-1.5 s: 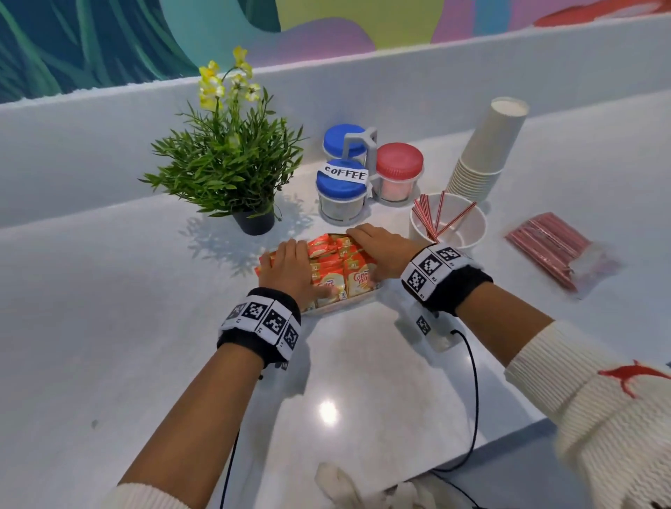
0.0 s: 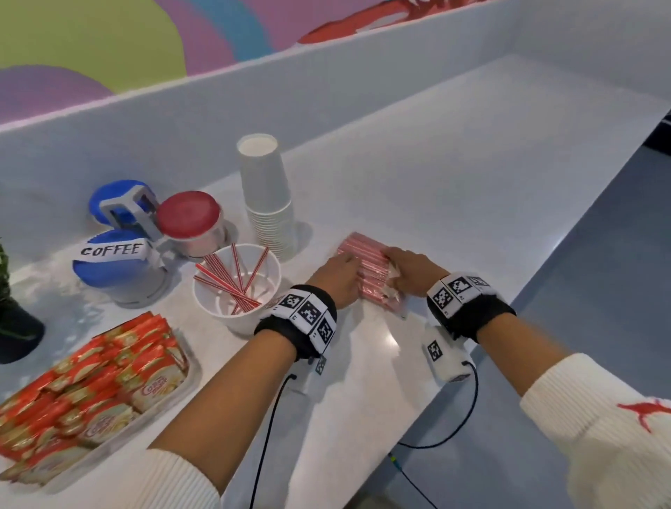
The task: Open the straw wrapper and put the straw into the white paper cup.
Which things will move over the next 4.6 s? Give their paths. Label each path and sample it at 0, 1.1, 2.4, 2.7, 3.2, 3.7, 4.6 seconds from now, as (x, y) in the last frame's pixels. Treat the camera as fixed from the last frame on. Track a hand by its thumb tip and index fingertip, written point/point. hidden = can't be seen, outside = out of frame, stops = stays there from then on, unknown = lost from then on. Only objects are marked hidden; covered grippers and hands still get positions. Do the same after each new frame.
clear plastic bag of red straws: (371, 271) (365, 309) (366, 311) (368, 311) (368, 314) (376, 309) (378, 307)
left hand: (356, 282)/(361, 270) (359, 334)/(357, 281) (368, 311)/(351, 273) (365, 307)/(349, 276) (360, 305)/(347, 279) (375, 307)/(360, 275) (385, 341)/(350, 275)
right hand: (391, 282)/(380, 255) (403, 307)/(403, 309) (368, 285)/(364, 285) (374, 282)/(379, 284) (374, 297)/(375, 296) (396, 275)/(387, 268) (410, 281)/(418, 291)

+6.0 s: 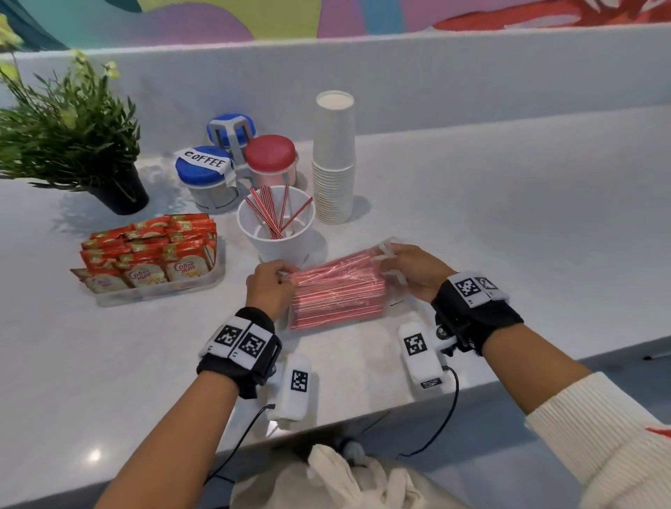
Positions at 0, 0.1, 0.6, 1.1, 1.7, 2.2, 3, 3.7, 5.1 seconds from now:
clear plastic bag of red straws: (339, 290) (333, 289) (328, 294) (338, 294) (332, 293) (333, 291) (332, 300) (345, 299) (307, 313)
bunch of red striped straws: hidden hidden hidden hidden hidden (360, 245) (353, 231) (430, 206) (266, 197)
left hand: (295, 277)/(298, 273) (286, 278)/(290, 273) (306, 288)/(296, 262) (336, 301)/(327, 265) (336, 284)/(315, 269) (330, 281)/(312, 273) (332, 275)/(324, 270) (350, 309)/(357, 263) (228, 207)/(231, 202)
right hand: (371, 270)/(361, 260) (367, 272)/(358, 261) (377, 249)/(363, 255) (365, 274)/(360, 278) (340, 264)/(337, 262) (360, 249)/(352, 246) (353, 218)/(355, 218) (413, 182)/(414, 207) (243, 166)/(251, 186)

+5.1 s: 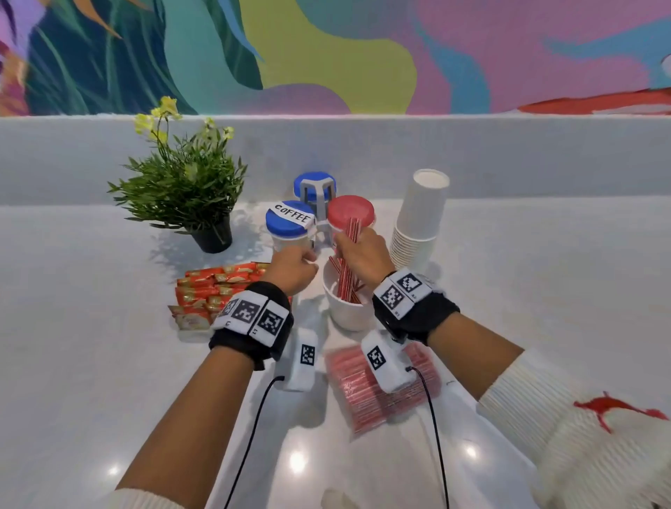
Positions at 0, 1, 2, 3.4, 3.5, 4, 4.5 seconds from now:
clear plastic bag of red straws: (377, 384) (377, 384) (377, 384) (397, 371) (396, 372) (391, 383) (393, 383)
bunch of red striped straws: (349, 258) (330, 268) (344, 276) (377, 292) stops
left hand: (313, 265)/(315, 258) (331, 252)/(326, 218) (333, 247)/(342, 220) (399, 363)/(388, 339) (394, 358)/(389, 344) (392, 359)/(393, 348) (389, 360)/(390, 351)
right hand: (335, 229)/(342, 250) (330, 282)/(329, 275) (360, 256)/(359, 251) (436, 346)/(442, 339) (434, 344)/(427, 337) (420, 354)/(407, 354) (429, 346)/(431, 350)

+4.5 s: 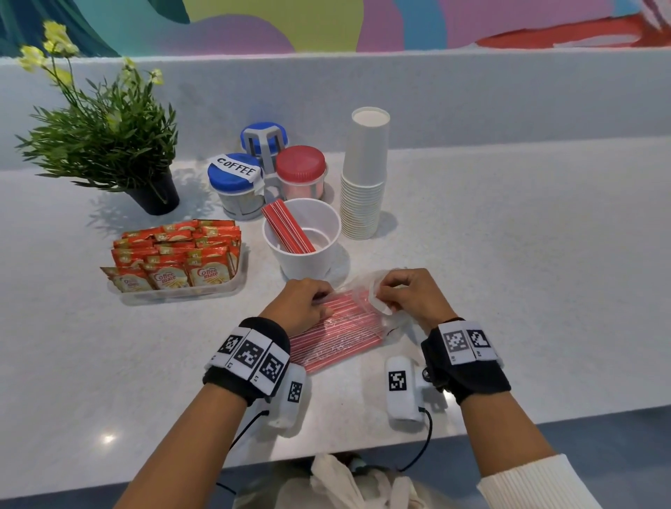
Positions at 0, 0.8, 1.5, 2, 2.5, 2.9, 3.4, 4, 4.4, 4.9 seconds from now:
clear plastic bag of red straws: (338, 330) (349, 328) (345, 331) (318, 335) (318, 335) (318, 335) (318, 335) (318, 335) (318, 335) (348, 331)
bunch of red striped straws: hidden (391, 263) (411, 276) (358, 185) (285, 219) (282, 226) stops
left hand: (335, 308)/(338, 300) (358, 295)/(359, 290) (349, 331)/(360, 281) (318, 219)/(323, 206) (250, 213)/(261, 210) (246, 200)/(262, 198) (267, 202)/(273, 193) (271, 191)/(273, 178) (336, 217)/(337, 231) (350, 330)/(351, 294)
right hand: (376, 292)/(375, 295) (378, 256)/(379, 258) (396, 243)/(400, 269) (339, 140)/(347, 183) (264, 203)/(272, 222) (258, 227)/(272, 228) (278, 238)/(288, 227) (322, 213)/(322, 196) (399, 251)/(398, 256) (375, 298)/(369, 302)

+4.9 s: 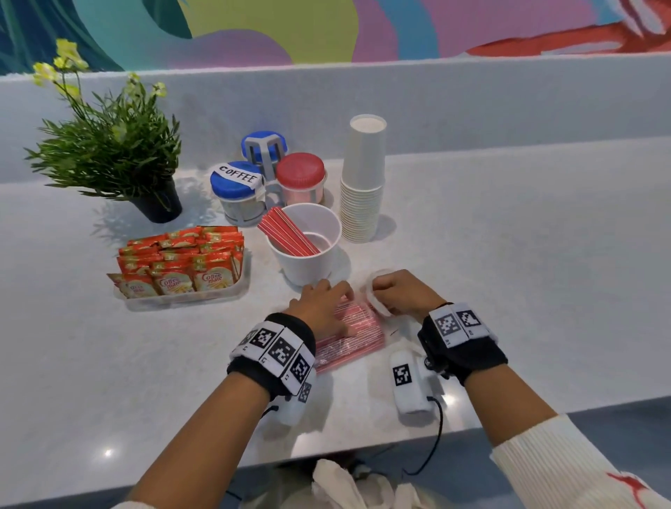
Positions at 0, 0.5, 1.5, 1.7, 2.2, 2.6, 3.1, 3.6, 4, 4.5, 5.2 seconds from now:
clear plastic bag of red straws: (351, 331) (345, 327) (345, 327) (349, 331) (352, 332) (345, 332) (328, 339) stops
bunch of red striped straws: hidden (371, 285) (407, 245) (428, 229) (414, 254) (403, 232) (288, 172) (278, 224) (266, 224) (271, 221) (288, 229)
left hand: (353, 330)/(353, 296) (343, 309)/(342, 295) (345, 305)/(347, 287) (352, 307)/(360, 283) (356, 336)/(367, 290) (356, 312)/(363, 284) (268, 204)/(265, 194) (263, 212)/(267, 212) (249, 185)/(266, 192) (269, 205)/(266, 185) (285, 181)/(285, 167)
right hand: (376, 298)/(371, 302) (376, 268)/(374, 272) (403, 213)/(395, 244) (420, 188)/(424, 221) (390, 236)/(397, 260) (389, 214)/(392, 241) (293, 145)/(293, 177) (271, 228)/(282, 240) (274, 232)/(281, 220) (278, 246)/(284, 231) (343, 204)/(345, 200)

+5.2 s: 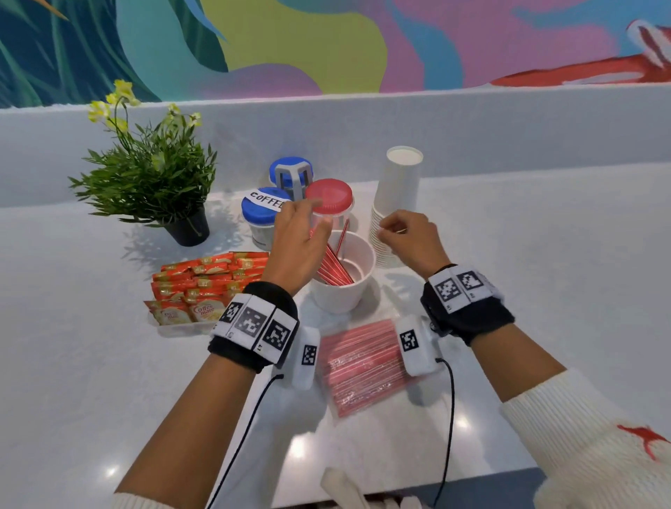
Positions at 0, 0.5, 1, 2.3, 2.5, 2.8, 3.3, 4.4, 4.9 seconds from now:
clear plastic bag of red straws: (364, 364) (385, 358) (382, 354) (373, 352) (374, 354) (377, 353) (378, 355) (343, 363) (343, 363)
bunch of red striped straws: hidden hidden hidden (399, 292) (403, 293) (433, 266) (423, 281) (319, 248) (322, 253)
left hand: (325, 212)/(323, 197) (390, 327)/(380, 311) (377, 353)/(369, 327) (386, 319)/(373, 313) (385, 320)/(375, 311) (380, 323)/(375, 294) (384, 341)/(384, 303) (292, 231)/(298, 227) (314, 235)/(308, 215)
right hand: (377, 232)/(377, 228) (434, 314)/(431, 323) (406, 329)/(389, 333) (395, 279)/(403, 281) (381, 283)/(392, 294) (422, 230)/(420, 261) (404, 274)/(407, 285) (308, 273)/(320, 263) (331, 236)/(334, 246)

